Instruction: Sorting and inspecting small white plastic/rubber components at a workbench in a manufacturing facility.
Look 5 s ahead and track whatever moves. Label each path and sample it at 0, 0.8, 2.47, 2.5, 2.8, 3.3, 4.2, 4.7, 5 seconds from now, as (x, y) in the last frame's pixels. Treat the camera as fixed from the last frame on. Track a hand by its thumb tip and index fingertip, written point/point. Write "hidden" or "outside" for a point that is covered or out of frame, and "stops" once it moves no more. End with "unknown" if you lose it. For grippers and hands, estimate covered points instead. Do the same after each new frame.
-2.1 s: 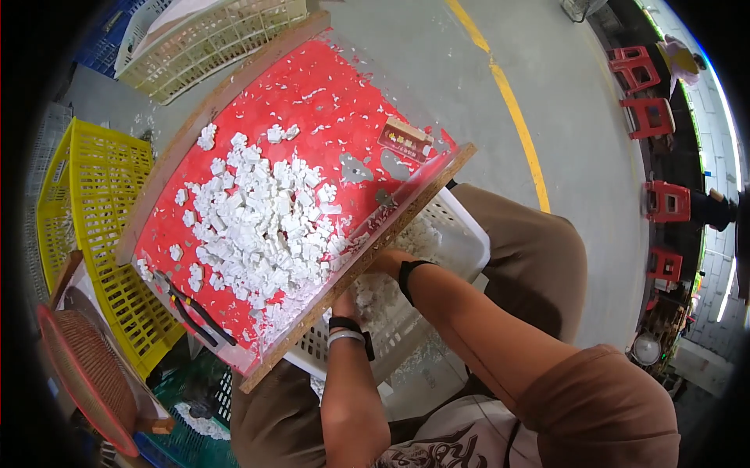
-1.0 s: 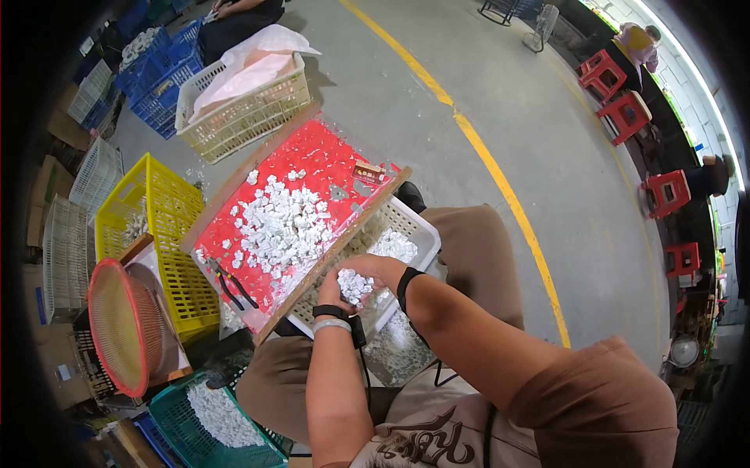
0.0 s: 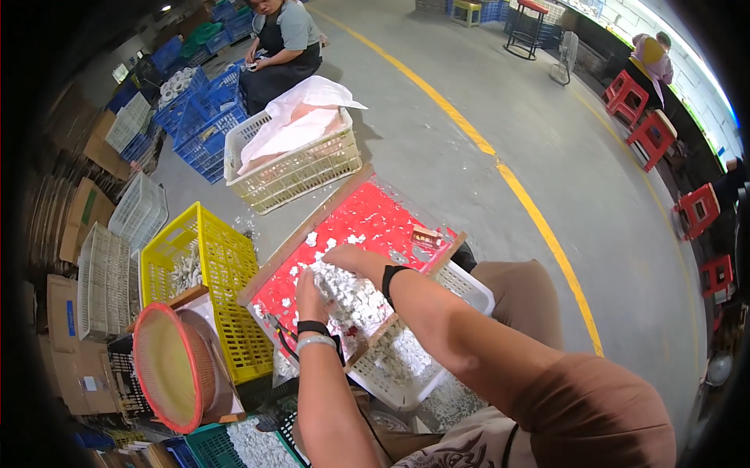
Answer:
left hand: (309, 269)/(313, 267) (317, 312)/(296, 311) (401, 346)/(388, 344) (392, 355)/(379, 354) (406, 338)/(390, 339) (411, 352)/(398, 344) (394, 350)/(385, 352) (392, 348)/(391, 353) (398, 349)/(397, 353)
right hand: (320, 261)/(324, 262) (335, 281)/(340, 261) (395, 350)/(397, 343) (389, 357)/(392, 353) (409, 312)/(410, 309) (407, 349)/(402, 335) (406, 330)/(407, 311) (401, 334)/(405, 320) (407, 338)/(417, 329)

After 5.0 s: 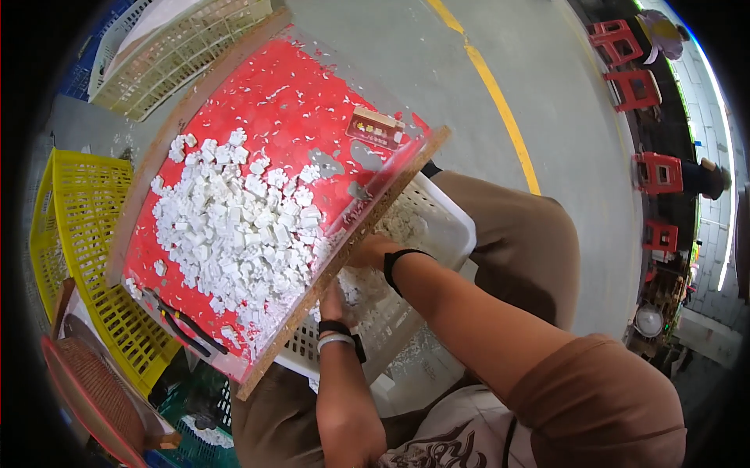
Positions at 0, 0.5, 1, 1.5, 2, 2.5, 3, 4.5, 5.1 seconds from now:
handful of white plastic pieces: (357, 288) (360, 283) (352, 289) (351, 294) (352, 317) (255, 278) (225, 210) hidden hidden
left hand: (333, 280)/(331, 280) (330, 273)/(340, 279) (325, 282)/(340, 278) (317, 290)/(334, 283) (314, 319)/(335, 306) (201, 294)/(224, 271) (210, 235)/(196, 219) outside (305, 456)/(309, 440)
right hand: (346, 269)/(357, 250) (344, 257)/(360, 244) (337, 270)/(352, 259) (333, 279)/(335, 277) (327, 303)/(335, 283) (214, 263)/(263, 220) (212, 177)/(221, 169) (333, 173)/(334, 172) (413, 223)/(390, 209)

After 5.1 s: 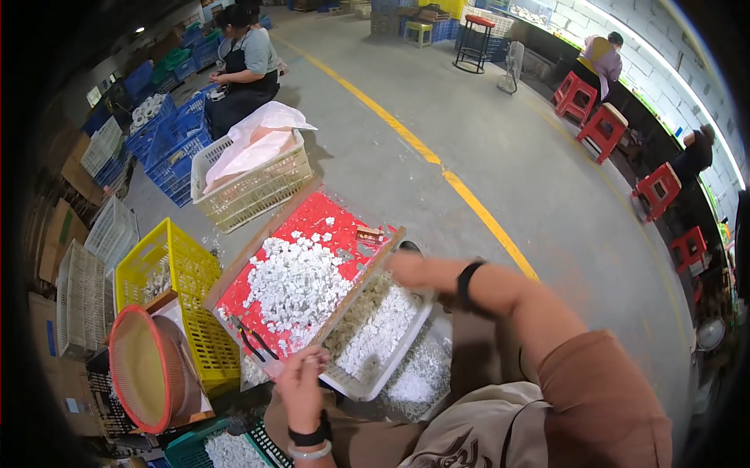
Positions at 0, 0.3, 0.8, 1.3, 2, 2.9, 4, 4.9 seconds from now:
slim trimming knife with pale handle: hidden hidden hidden hidden hidden (309, 342) (398, 289) (332, 273)
left hand: (310, 357)/(317, 350) (336, 331)/(342, 325) (330, 326)/(337, 321) (305, 330)/(310, 325) (316, 359)/(304, 348) (305, 339)/(314, 341) (366, 375)/(373, 371) (301, 324)/(309, 320)
right hand: (396, 275)/(385, 271) (347, 330)/(338, 322) (347, 322)/(345, 315) (341, 318)/(344, 313) (206, 381)/(195, 377) (335, 345)/(307, 323) (387, 313)/(393, 317) (326, 287)/(340, 283)

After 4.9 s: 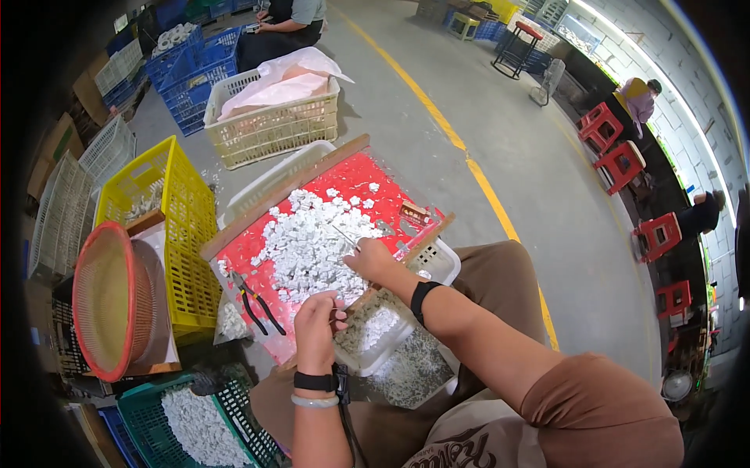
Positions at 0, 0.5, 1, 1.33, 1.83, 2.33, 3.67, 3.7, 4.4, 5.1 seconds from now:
shallow white perforated basket: (387, 304) (387, 304) (387, 304) (387, 304) (387, 304) (387, 304) (382, 303) (382, 302) (387, 298) (369, 300)
slim trimming knife with pale handle: (354, 245) (384, 271) (420, 284) hidden hidden hidden (415, 319) (415, 319) (411, 311) (382, 294)
small white flower-shaped piece: hidden (351, 284) (310, 303) (305, 303) (280, 314) (278, 322) hidden hidden (341, 342) (325, 322)
left hand: (325, 299)/(335, 296) (347, 295)/(345, 285) (297, 303)/(304, 295) (293, 300)/(300, 293) (273, 306)/(277, 300) (269, 320)/(276, 316) (334, 354)/(339, 353) (334, 353)/(339, 352) (336, 341)/(341, 337) (316, 320)/(319, 317)
right hand: (346, 259)/(361, 257) (361, 282)/(358, 280) (407, 292)/(399, 296) (407, 349)/(403, 350) (425, 389)/(425, 391) (426, 383)/(411, 392) (401, 321)/(401, 328) (401, 320)/(400, 326) (395, 312)/(398, 324) (361, 284)/(367, 291)

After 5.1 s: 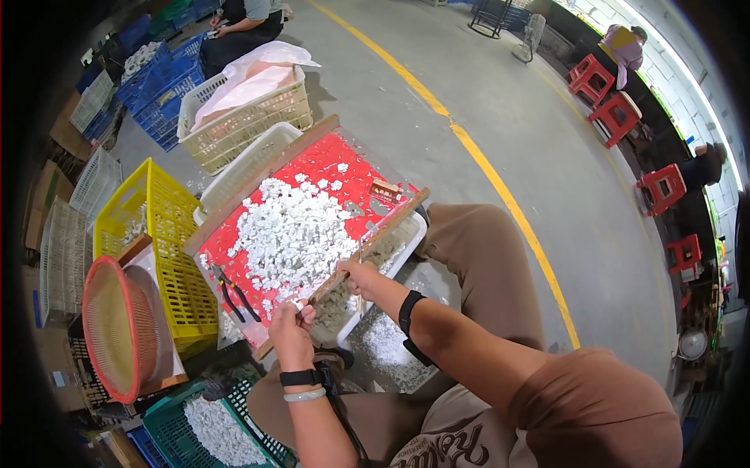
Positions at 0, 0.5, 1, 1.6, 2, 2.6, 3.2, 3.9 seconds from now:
slim trimming knife with pale handle: (360, 271) (368, 274) (379, 284) (377, 288) (408, 291) (419, 313) (416, 348) (406, 319)
small white flower-shaped piece: (298, 307) (287, 303) (330, 318) (346, 330) (343, 329) (332, 325) (336, 323) (341, 324)
left hand: (289, 305)/(293, 302) (283, 304)/(283, 296) (328, 327)/(322, 309) (335, 329)/(338, 315) (329, 331)/(336, 319) (317, 326)/(338, 315) (323, 326)/(340, 310) (328, 326)/(344, 313)
right hand: (338, 264)/(345, 270) (347, 270)/(348, 276) (362, 298)/(362, 312) (356, 309)/(357, 307) (392, 295)/(388, 305) (376, 331)/(365, 325) (369, 345)/(352, 334) (369, 335)/(358, 323)

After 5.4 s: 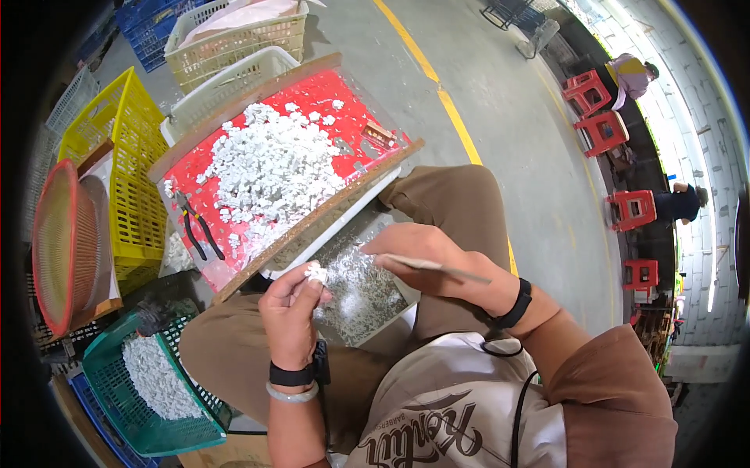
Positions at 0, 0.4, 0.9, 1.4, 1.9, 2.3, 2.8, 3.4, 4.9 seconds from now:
slim trimming knife with pale handle: (428, 267) (329, 178) (301, 174) (301, 222) (334, 227) (323, 230) (412, 238) (395, 265) (418, 262)
small white flower-shaped piece: (315, 274) (320, 282) (296, 285) (295, 291) (294, 298) (296, 300) (297, 302) (310, 313) (306, 308)
small white flower-shaped piece: hidden hidden hidden (292, 250) (296, 263) (303, 273) (297, 265) (304, 268) (304, 275)
left hand: (314, 281)/(312, 266) (313, 271)/(320, 264) (297, 271)/(297, 257) (284, 254)/(288, 246) (283, 265)/(294, 258) (299, 271)/(307, 255) (293, 273)/(303, 259) (294, 274)/(296, 262) (295, 277)/(312, 260)
right hand: (384, 266)/(372, 258) (326, 189)/(323, 194) (309, 184)/(303, 181) (296, 235)/(307, 251) (323, 263)/(323, 259) (317, 271)/(319, 255) (366, 252)/(349, 261) (356, 268)/(347, 255) (366, 288)/(350, 278)

